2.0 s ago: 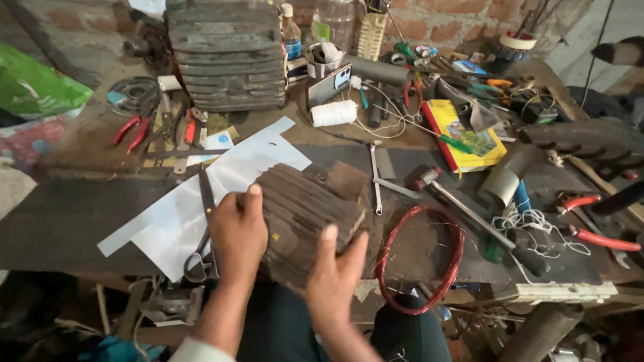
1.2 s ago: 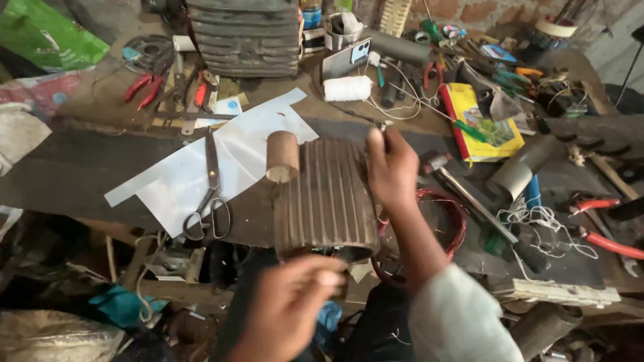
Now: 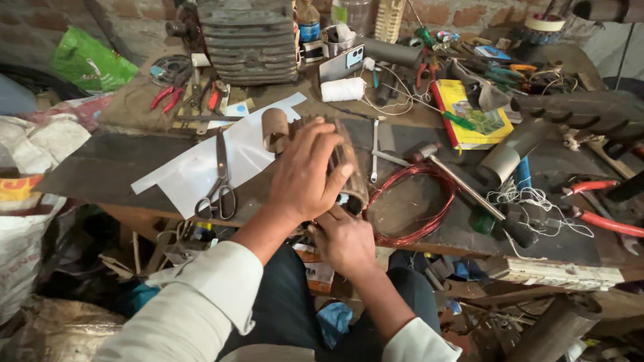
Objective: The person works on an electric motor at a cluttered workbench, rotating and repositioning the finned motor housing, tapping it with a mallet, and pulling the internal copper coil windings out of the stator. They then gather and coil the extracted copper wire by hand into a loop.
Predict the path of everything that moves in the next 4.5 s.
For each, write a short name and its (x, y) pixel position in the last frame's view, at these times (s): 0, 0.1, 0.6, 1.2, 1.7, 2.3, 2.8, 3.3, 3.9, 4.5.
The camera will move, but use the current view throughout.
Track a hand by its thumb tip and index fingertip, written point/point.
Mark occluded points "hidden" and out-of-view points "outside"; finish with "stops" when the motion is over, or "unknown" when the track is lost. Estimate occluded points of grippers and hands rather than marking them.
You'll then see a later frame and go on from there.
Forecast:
left hand: (350, 163)/(338, 138) (353, 170)/(340, 142) (354, 173)/(343, 152) (360, 194)/(351, 165) (335, 183)/(331, 166) (340, 188)/(338, 169) (321, 232)/(317, 230) (317, 229)/(312, 228) (318, 220)/(315, 217) (322, 227)/(319, 223)
right hand: (313, 230)/(316, 217) (312, 230)/(316, 217) (312, 233)/(315, 223) (313, 232)/(318, 223) (310, 224)/(316, 217) (319, 229)/(325, 228) (334, 236)/(338, 229) (332, 231)/(335, 218) (337, 226)/(335, 217) (337, 237)/(336, 213)

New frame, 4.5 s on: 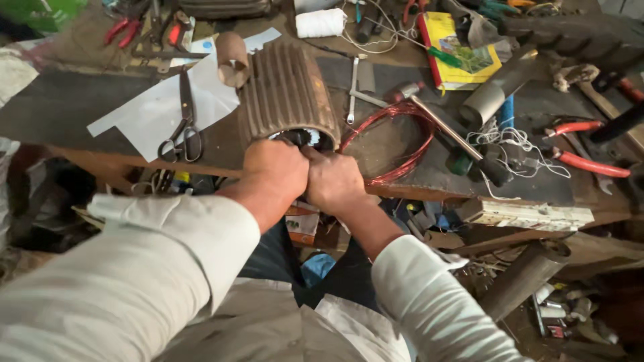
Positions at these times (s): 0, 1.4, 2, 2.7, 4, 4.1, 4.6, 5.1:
finned motor housing with copper windings: (288, 97) (286, 108) (285, 121) (287, 122) (289, 99) stops
red-faced mallet with metal handle: (447, 129) (447, 129) (447, 129) (447, 129) (463, 95) (472, 80) (356, 196) (364, 204)
left hand: (293, 169)/(291, 167) (286, 155)/(268, 143) (279, 172)/(274, 175) (277, 169)/(270, 170) (287, 161)/(260, 142) (288, 161)/(266, 143) (284, 164)/(265, 140) (288, 168)/(263, 143)
right hand: (308, 179)/(307, 155) (329, 176)/(327, 188) (295, 179)/(288, 188) (292, 180)/(283, 192) (464, 112)/(473, 101) (469, 106)/(483, 89) (380, 233)/(370, 201) (375, 220)/(354, 192)

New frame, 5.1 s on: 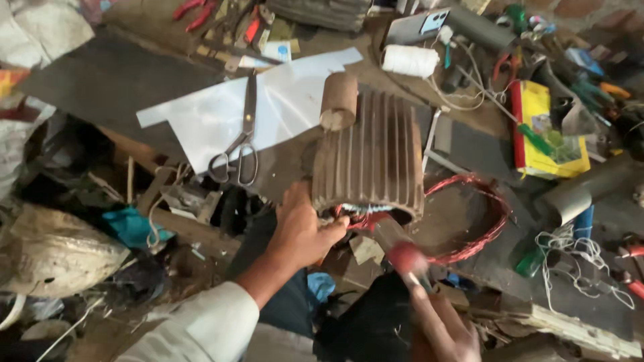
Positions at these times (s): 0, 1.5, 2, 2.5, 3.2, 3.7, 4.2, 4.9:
red-faced mallet with metal handle: (418, 292) (369, 286) (383, 290) (371, 279) (378, 289) (380, 282) (386, 288) (353, 286)
left hand: (343, 223)/(322, 187) (337, 226)/(326, 188) (336, 230)/(325, 191) (322, 230)/(323, 185) (323, 230)/(333, 192) (333, 234)/(329, 189) (340, 224)/(318, 188) (337, 227)/(324, 195)
right hand: (422, 309)/(413, 279) (358, 304)/(383, 275) (348, 301)/(369, 272) (357, 298)/(372, 267) (361, 308)/(373, 276) (369, 311)/(377, 277) (377, 307)/(388, 274) (343, 302)/(357, 270)

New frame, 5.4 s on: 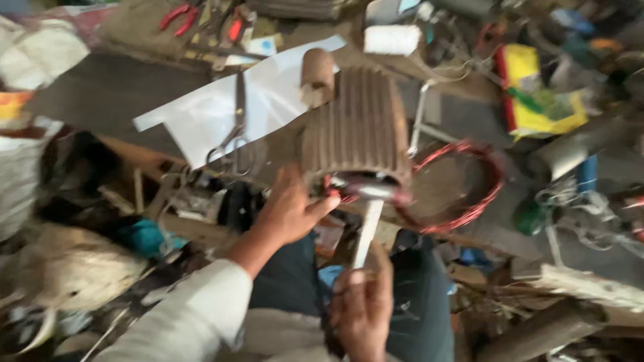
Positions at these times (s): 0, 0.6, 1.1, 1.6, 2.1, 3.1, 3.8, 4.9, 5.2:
finned motor housing with copper windings: (356, 131) (356, 131) (356, 131) (356, 132) (356, 130) (350, 138) (349, 129) (302, 145) (295, 148)
red-faced mallet with metal handle: (362, 251) (390, 257) (380, 300) (388, 251) (475, 227) (512, 183) stops
left hand: (336, 201)/(319, 168) (333, 191)/(309, 146) (331, 188)/(309, 124) (330, 187)/(316, 132) (335, 187)/(301, 119) (327, 129)/(306, 88) (302, 64)/(286, 57) (270, 91)/(284, 105) (260, 103)/(273, 114)
right hand: (350, 271)/(363, 239) (379, 281)/(393, 246) (417, 306)/(369, 289) (413, 262)/(366, 243) (487, 255)/(478, 223) (401, 77)/(390, 112) (412, 124)/(396, 145) (362, 166)/(380, 168) (356, 173)/(369, 171)

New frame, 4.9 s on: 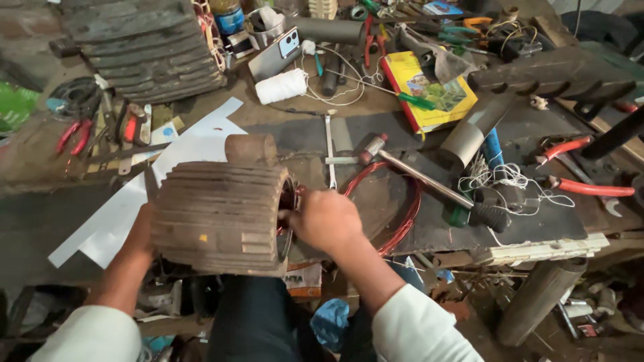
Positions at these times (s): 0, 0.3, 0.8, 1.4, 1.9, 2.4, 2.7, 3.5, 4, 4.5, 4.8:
red-faced mallet with metal handle: (430, 183) (430, 183) (432, 182) (427, 150) (352, 197) (366, 223) (343, 255) (319, 266) (332, 262) (318, 252) (320, 249)
left hand: (174, 177)/(196, 183) (170, 190)/(190, 193) (149, 162)/(139, 154) (245, 170)/(221, 157) (250, 178)/(221, 159) (252, 174)/(222, 155) stops
right hand: (288, 214)/(308, 208) (290, 219)/(304, 211) (375, 176)/(382, 161) (428, 164)/(433, 154) (356, 208)/(337, 193) (373, 232)/(354, 203) (349, 271)/(341, 234) (325, 278)/(324, 245) (326, 275)/(335, 242) (318, 262)/(328, 230) (317, 264)/(327, 232)

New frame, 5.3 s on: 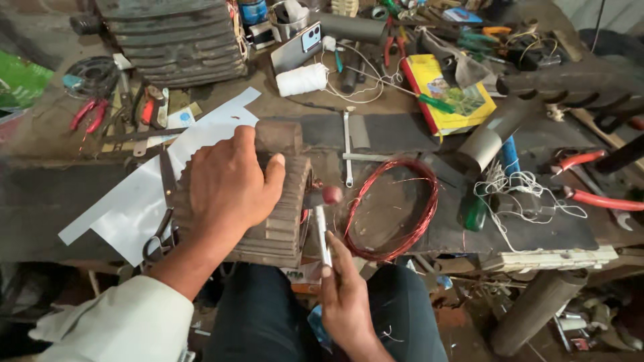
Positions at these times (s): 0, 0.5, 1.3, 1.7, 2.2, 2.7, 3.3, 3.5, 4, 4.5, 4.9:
finned motor housing with copper windings: (241, 203) (244, 201) (250, 198) (250, 197) (253, 200) (241, 192) (272, 180) (277, 179) (277, 180) (273, 178) (283, 176)
red-faced mallet with metal handle: (326, 254) (388, 247) (375, 206) (377, 201) (375, 220) (450, 154) (307, 85) (310, 82) (294, 86) (274, 65) (269, 88)
left hand: (277, 158)/(249, 134) (277, 160)/(249, 139) (276, 165)/(252, 141) (275, 167)/(251, 143) (278, 164)/(253, 143) (179, 164)/(170, 150) (220, 190)/(224, 201) (225, 190)/(230, 191) (224, 193)/(228, 190) (226, 189)/(221, 188) (237, 192)/(230, 185)
right hand: (328, 269)/(335, 235) (399, 264)/(355, 244) (381, 223)/(345, 216) (378, 223)/(349, 220) (385, 239)/(342, 224) (438, 160)/(435, 137) (307, 91)/(312, 89) (299, 92)/(307, 90) (288, 92)/(300, 91) (279, 86)/(295, 85) (265, 92)/(278, 90)

